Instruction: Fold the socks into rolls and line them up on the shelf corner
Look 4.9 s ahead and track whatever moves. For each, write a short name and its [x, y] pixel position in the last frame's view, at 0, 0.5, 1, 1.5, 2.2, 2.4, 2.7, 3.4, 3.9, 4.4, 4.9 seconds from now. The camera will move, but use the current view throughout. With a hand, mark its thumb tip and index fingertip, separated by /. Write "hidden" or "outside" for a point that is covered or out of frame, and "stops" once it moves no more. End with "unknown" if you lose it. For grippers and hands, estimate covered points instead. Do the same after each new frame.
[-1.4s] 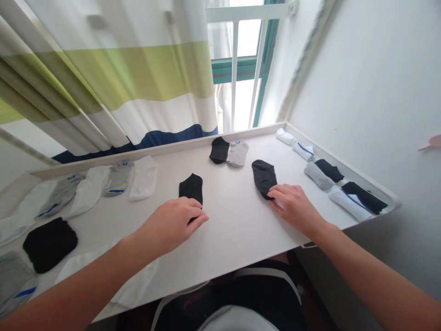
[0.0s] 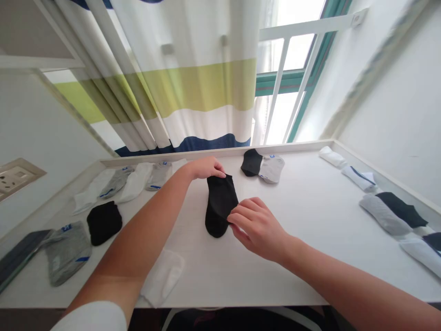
black ankle sock: [223, 197] [221, 195] [223, 191] [212, 191] [223, 210] [223, 205] [220, 205] [221, 207] stops
left hand: [225, 177]/[223, 179] [217, 171]/[218, 171] [219, 154]/[213, 158] [218, 178]/[225, 168] [222, 186]/[223, 186] [222, 183]/[217, 183] [220, 185]/[217, 181] [217, 187]/[217, 184] [218, 188]/[219, 187] [220, 186]/[223, 183] [224, 185]/[229, 184]
right hand: [234, 222]/[230, 227] [239, 221]/[233, 225] [237, 226]/[229, 221] [248, 211]/[251, 184] [234, 224]/[229, 216] [232, 222]/[228, 207] [230, 224]/[230, 197] [229, 231]/[218, 210] [230, 232]/[218, 212] stops

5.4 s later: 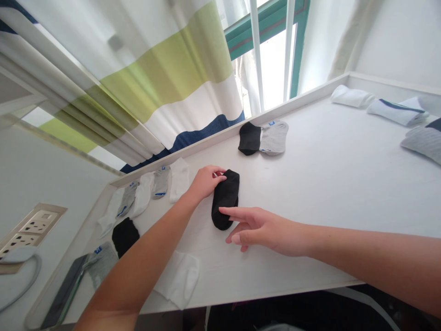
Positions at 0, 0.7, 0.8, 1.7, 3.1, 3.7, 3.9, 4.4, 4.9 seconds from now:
left hand: [225, 178]/[228, 173] [223, 176]/[226, 172] [223, 176]/[226, 172] [221, 214]/[214, 220] [213, 182]/[214, 184] [215, 177]/[216, 180] [215, 175]/[217, 177] [218, 200]/[220, 203] [214, 220]/[226, 218]
right hand: [231, 240]/[220, 209] [230, 240]/[224, 211] [228, 238]/[224, 213] [243, 211]/[231, 205] [242, 225]/[225, 215] [242, 225]/[225, 214] [242, 225]/[226, 213] [240, 221]/[227, 209] [242, 201]/[232, 205]

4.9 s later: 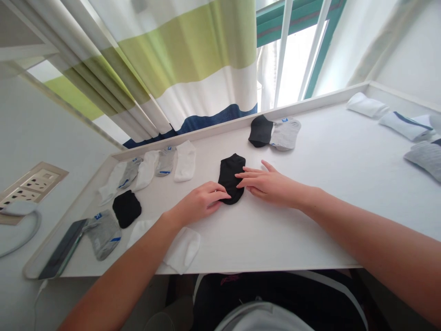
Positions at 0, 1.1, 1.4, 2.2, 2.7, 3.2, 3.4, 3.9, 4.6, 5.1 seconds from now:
left hand: [219, 201]/[230, 201] [232, 199]/[235, 200] [233, 202]/[234, 201] [232, 202]/[232, 205] [232, 202]/[230, 208] stops
right hand: [249, 187]/[237, 190] [242, 200]/[240, 197] [240, 201]/[242, 204] [239, 201]/[242, 205] [240, 201]/[245, 206] [237, 200]/[239, 203] stops

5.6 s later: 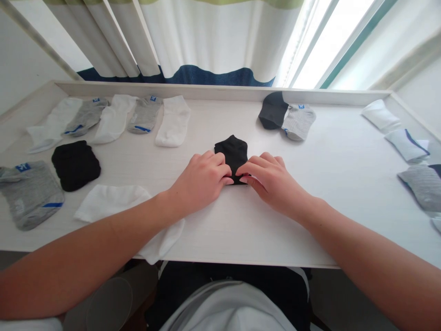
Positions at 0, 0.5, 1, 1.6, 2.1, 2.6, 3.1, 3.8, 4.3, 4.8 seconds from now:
black ankle sock: [232, 159] [231, 160] [232, 158] [232, 159] [233, 159] [233, 160] [231, 162] [233, 164] [234, 167] [232, 169]
black ankle sock: [232, 160] [231, 160] [232, 159] [232, 160] [233, 160] [233, 161] [231, 163] [233, 164] [234, 167] [232, 169]
left hand: [230, 178]/[227, 180] [230, 181]/[228, 177] [227, 175]/[225, 176] [226, 177]/[227, 174] [229, 175]/[228, 171] stops

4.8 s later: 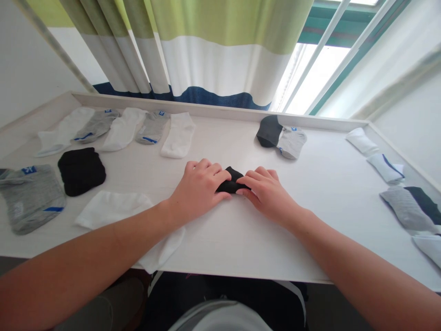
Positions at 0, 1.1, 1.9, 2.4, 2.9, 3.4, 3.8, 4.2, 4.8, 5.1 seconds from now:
black ankle sock: [232, 182] [232, 187] [228, 185] [235, 185] [315, 161] [392, 159] [393, 162] [373, 170] [368, 171] [367, 166]
black ankle sock: [232, 182] [232, 187] [228, 185] [235, 185] [315, 161] [392, 159] [393, 162] [373, 170] [368, 171] [367, 166]
left hand: [229, 192]/[226, 183] [227, 190]/[225, 185] [234, 187]/[226, 176] [241, 190]/[231, 184] [337, 149]/[311, 144] [424, 146]/[402, 137] [413, 156]/[398, 146] [389, 161]/[380, 152] [382, 162]/[371, 154] [383, 152]/[367, 149]
right hand: [239, 189]/[236, 189] [239, 188]/[238, 192] [238, 190]/[234, 186] [241, 195]/[243, 188] [355, 161]/[352, 167] [409, 166]/[422, 174] [404, 168]/[413, 165] [386, 170]/[385, 170] [380, 168]/[387, 173] [384, 167]/[387, 170]

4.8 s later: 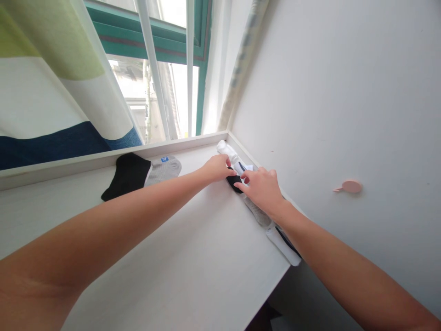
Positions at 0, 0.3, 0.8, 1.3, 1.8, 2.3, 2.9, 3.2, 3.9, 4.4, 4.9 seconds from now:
gray sock with blue marks: [164, 169] [164, 169] [163, 181] [164, 181] [84, 229] [35, 309] [33, 315] [25, 318] outside stops
left hand: [235, 175]/[229, 169] [232, 169]/[225, 166] [162, 156]/[162, 157] [165, 164]/[166, 160] [70, 194]/[80, 183] [21, 268]/[19, 267] outside/[37, 267] outside/[23, 271] outside outside unknown
right hand: [235, 182]/[241, 183] [236, 182]/[240, 182] [183, 209]/[185, 207] [167, 203]/[168, 208] [70, 305]/[59, 321] outside outside outside outside outside unknown

